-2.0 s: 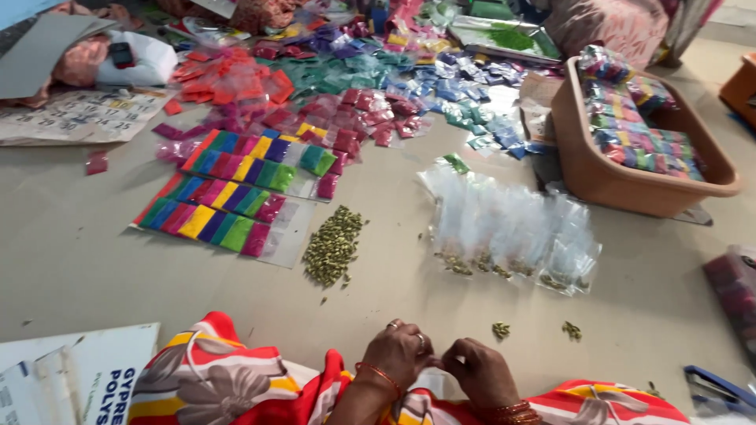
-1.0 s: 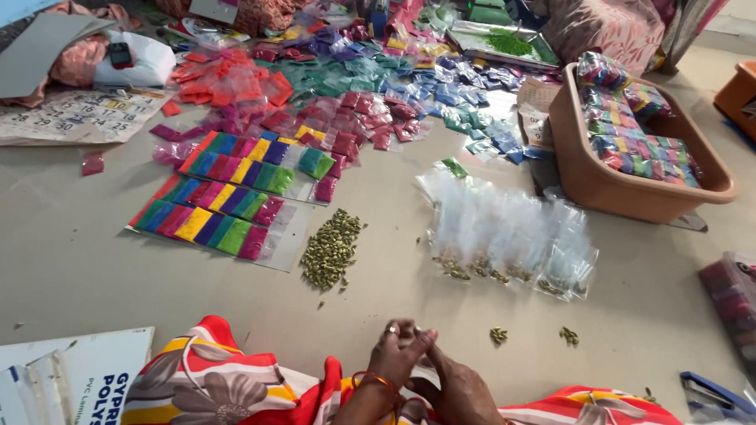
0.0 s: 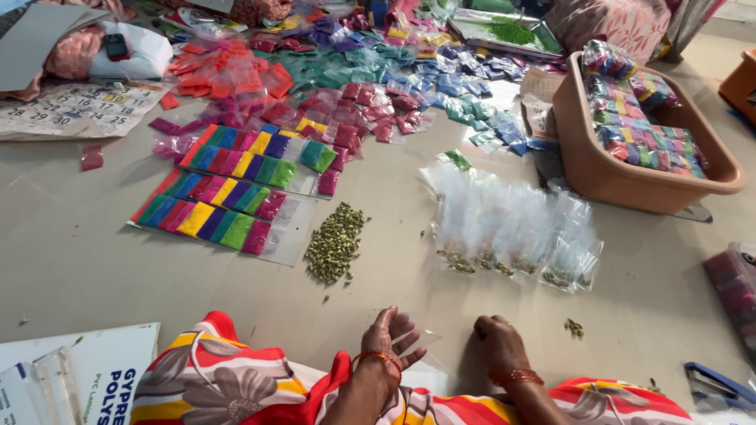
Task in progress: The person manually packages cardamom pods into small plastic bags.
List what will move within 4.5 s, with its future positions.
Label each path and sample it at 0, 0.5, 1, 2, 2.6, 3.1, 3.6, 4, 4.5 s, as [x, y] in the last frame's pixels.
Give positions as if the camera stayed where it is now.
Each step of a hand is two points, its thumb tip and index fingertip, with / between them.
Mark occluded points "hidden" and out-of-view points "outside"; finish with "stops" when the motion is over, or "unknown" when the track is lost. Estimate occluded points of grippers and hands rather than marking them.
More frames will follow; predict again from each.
small clear plastic bag: [415, 339] [407, 337] [406, 334] [402, 336] [417, 334] [500, 260] [516, 248] stops
small handful of cardamom pods: [488, 329] [506, 323] [462, 333] [451, 332] [411, 339] [497, 268] [519, 267] stops
small handful of cardamom pods: [574, 328] [574, 328] [574, 328] [574, 328] [574, 328] [574, 328] [574, 328] [560, 326] [553, 324]
left hand: [391, 308]/[403, 318] [386, 306]/[398, 316] [382, 306]/[395, 317] [383, 311]/[398, 324] [401, 312]/[413, 330] [407, 380]/[388, 347] [410, 345]/[402, 347] [413, 352]/[404, 350] [415, 350]/[408, 347]
right hand: [485, 334]/[479, 329] [510, 308]/[507, 309] [453, 337]/[451, 331] [443, 338]/[440, 334] [436, 325]/[432, 320] [506, 258]/[504, 253] [590, 307]/[581, 299] [568, 322]/[570, 321] [574, 316]/[567, 311]

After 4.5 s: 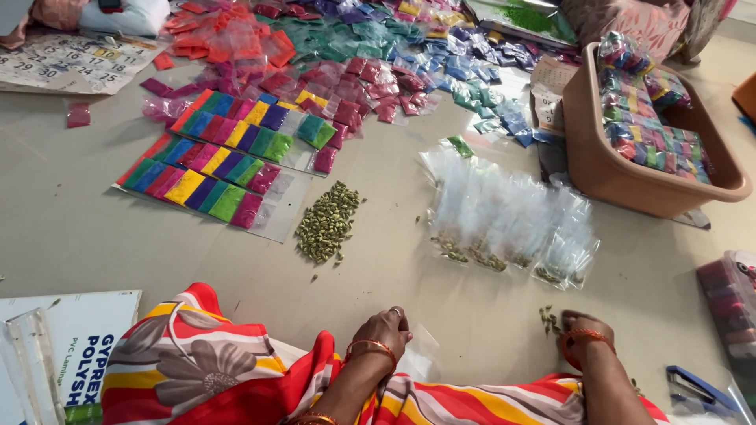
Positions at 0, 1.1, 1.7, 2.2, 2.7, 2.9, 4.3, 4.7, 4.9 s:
small clear plastic bag: [421, 344] [424, 350] [409, 349] [410, 329] [287, 252] [281, 247] [393, 314] stops
small handful of cardamom pods: [549, 320] [474, 308] [474, 308] [474, 308] [474, 308] [474, 308] [470, 317] [454, 299] [423, 299]
left hand: [409, 334]/[401, 331] [422, 337]/[421, 332] [413, 328]/[407, 327] [425, 298]/[412, 301] [264, 238]/[280, 240] [261, 239]/[282, 239] [380, 283]/[392, 298] [384, 288]/[395, 304] [382, 287]/[399, 304]
right hand: [571, 314]/[564, 309] [435, 335]/[439, 337] [414, 358]/[417, 340] [408, 343]/[415, 307] [353, 307]/[330, 276] [370, 317]/[355, 297] [471, 318]/[467, 313] [443, 302]/[443, 296] [419, 298]/[426, 291]

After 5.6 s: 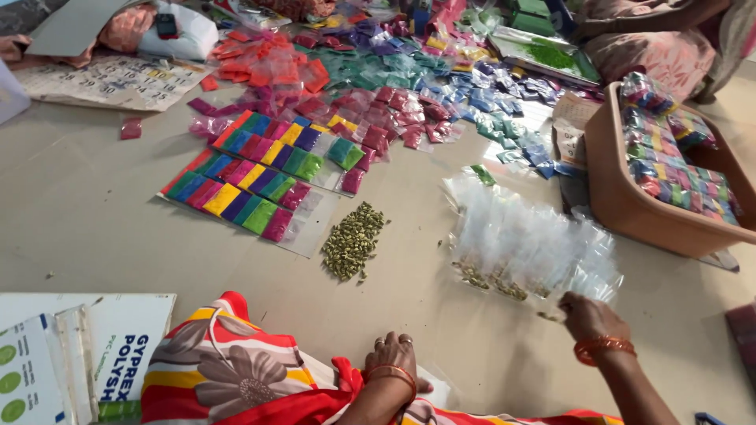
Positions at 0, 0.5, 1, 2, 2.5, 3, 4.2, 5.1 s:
small clear plastic bag: [558, 307] [592, 284] [591, 285] [591, 285] hidden hidden hidden hidden
small clear plastic bag: hidden hidden [441, 381] [434, 365] [432, 343] [316, 259] [348, 283] [355, 296]
small handful of cardamom pods: [548, 316] [576, 311] [577, 310] [577, 310] hidden hidden hidden hidden
left hand: [432, 381]/[409, 347] [409, 376]/[407, 361] [435, 363]/[429, 354] [424, 351]/[427, 351] [438, 311]/[424, 309] [283, 242]/[306, 246] [320, 260]/[340, 268] [332, 270]/[344, 283]
right hand: [568, 307]/[558, 304] [592, 286]/[591, 276] [446, 373]/[451, 366] [437, 382]/[438, 369] [426, 359]/[424, 319] [406, 267]/[421, 246] [432, 335]/[429, 302] [491, 331]/[485, 321]

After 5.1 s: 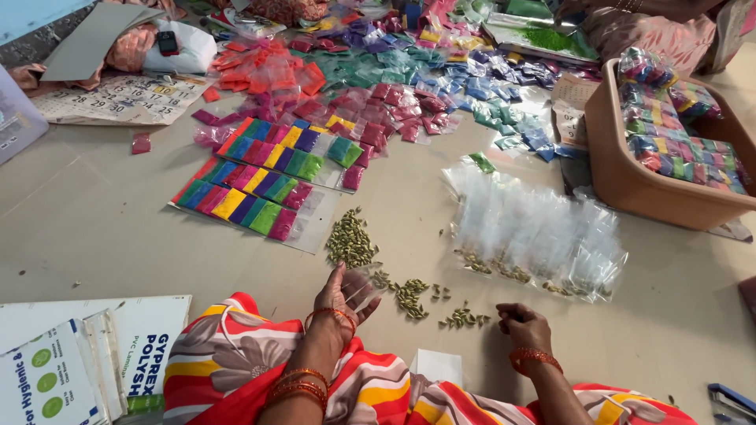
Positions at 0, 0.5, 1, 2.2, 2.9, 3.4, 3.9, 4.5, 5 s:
small clear plastic bag: [364, 287] [362, 287] [363, 287] [390, 306] [416, 327] [418, 327] [412, 334] [436, 328] [497, 280]
small handful of cardamom pods: hidden hidden hidden [505, 319] [515, 332] [508, 332] [491, 323] [425, 333] [489, 288]
left hand: [340, 263]/[353, 275] [341, 263]/[353, 275] [345, 261]/[356, 274] [374, 277]/[386, 292] [404, 300]/[416, 316] [407, 299]/[419, 316] [399, 308]/[414, 323] [422, 306]/[435, 322] [444, 366]/[415, 327]
right hand: [501, 315]/[495, 306] [515, 313]/[511, 311] [470, 320]/[468, 316] [513, 332]/[504, 304] [527, 322]/[526, 316] [503, 327]/[506, 326] [480, 328]/[479, 324] [451, 318]/[453, 321] [508, 275]/[500, 272]

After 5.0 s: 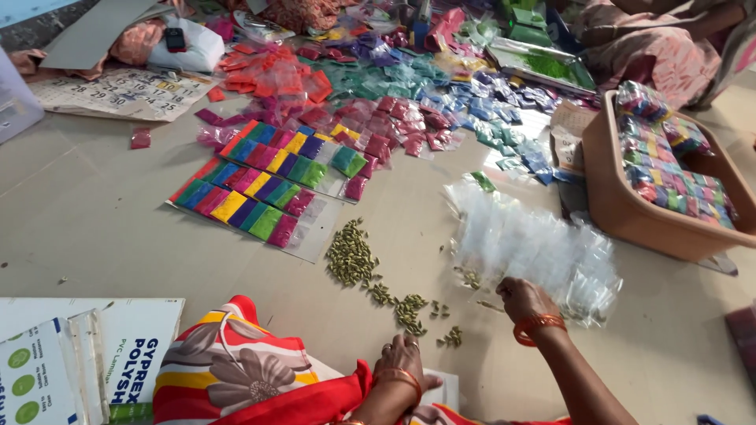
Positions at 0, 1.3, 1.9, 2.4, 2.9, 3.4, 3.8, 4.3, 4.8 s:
small clear plastic bag: hidden [460, 386] [450, 381] [431, 354] [413, 331] stops
small handful of cardamom pods: [452, 338] [452, 338] [452, 338] [452, 338] [458, 335] [456, 337] [452, 338] [487, 335] [493, 340]
left hand: [440, 382]/[411, 340] [464, 393]/[458, 368] [451, 375]/[448, 370] [427, 322]/[429, 330] [401, 311]/[408, 319] [397, 309]/[403, 319] stops
right hand: [507, 293]/[499, 289] [469, 382]/[477, 382] [456, 401]/[449, 389] [445, 370]/[437, 339] [469, 331]/[460, 329] [467, 340]/[465, 336] [498, 330]/[497, 326] [488, 336]/[483, 330] [496, 356]/[490, 327]

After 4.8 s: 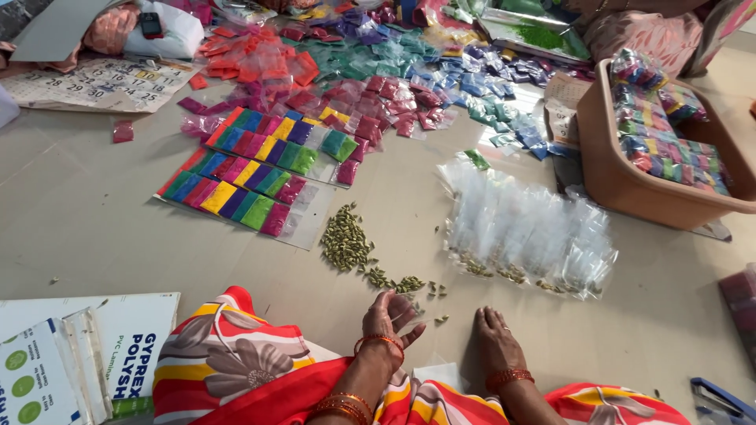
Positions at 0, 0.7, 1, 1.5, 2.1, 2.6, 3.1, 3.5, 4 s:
small clear plastic bag: [404, 311] [405, 315] [408, 316] [415, 319] [441, 327] [512, 281] [527, 256] stops
small handful of cardamom pods: [487, 319] [529, 317] [503, 338] [460, 310] [434, 332] [509, 290] [514, 281] stops
left hand: [389, 290]/[397, 299] [392, 293]/[399, 303] [394, 294]/[402, 304] [398, 296]/[412, 310] [437, 317]/[440, 321] [429, 387]/[415, 342] [429, 366]/[427, 361] [454, 351]/[442, 343] [464, 350]/[451, 342]
right hand: [490, 333]/[483, 306] [530, 311]/[527, 306] [493, 334]/[494, 330] [448, 313]/[452, 305] [466, 323]/[458, 312] [520, 275]/[520, 270] [533, 262]/[545, 250] [472, 348]/[466, 328] [469, 352]/[474, 352]

